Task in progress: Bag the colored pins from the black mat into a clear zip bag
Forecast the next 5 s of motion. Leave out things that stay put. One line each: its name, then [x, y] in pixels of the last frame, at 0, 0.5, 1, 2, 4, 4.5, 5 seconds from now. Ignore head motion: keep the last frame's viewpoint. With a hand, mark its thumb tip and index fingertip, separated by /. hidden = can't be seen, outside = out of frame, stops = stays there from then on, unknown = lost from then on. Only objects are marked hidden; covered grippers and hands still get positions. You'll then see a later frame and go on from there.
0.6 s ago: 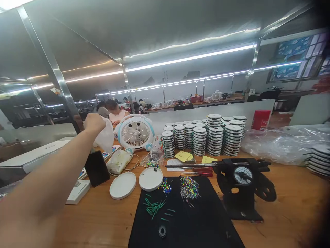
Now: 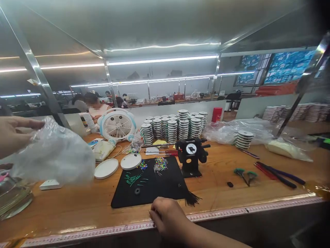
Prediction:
large clear plastic zip bag: [87, 162] outside [109, 230] [104, 237] [23, 126] hidden hidden
right hand: [154, 212]/[154, 217] [126, 236]/[111, 230] [129, 209]/[126, 210] [143, 174]/[143, 183] unknown

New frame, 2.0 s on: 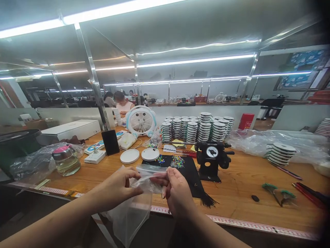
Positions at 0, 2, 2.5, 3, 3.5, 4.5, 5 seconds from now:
large clear plastic zip bag: [135, 203] [83, 114] hidden hidden hidden hidden hidden
small clear zip bag with white labels: hidden hidden hidden [176, 204] [201, 213] outside [255, 225]
left hand: [144, 189]/[143, 184] [88, 115]/[86, 119] unknown

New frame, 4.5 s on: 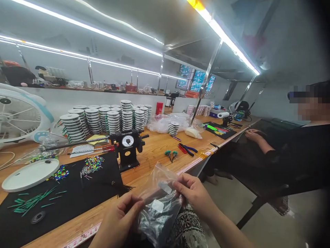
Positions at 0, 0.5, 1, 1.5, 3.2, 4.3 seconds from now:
small clear zip bag with white labels: [160, 205] [151, 193] [155, 198] [129, 241] hidden outside
left hand: [147, 202]/[143, 209] [141, 215]/[141, 204] [134, 217]/[132, 226] [126, 215]/[135, 211] unknown
right hand: [174, 181]/[176, 189] [172, 175]/[174, 184] [180, 180]/[175, 187] [143, 211]/[146, 215] [61, 233]/[60, 239] [49, 189]/[46, 193]

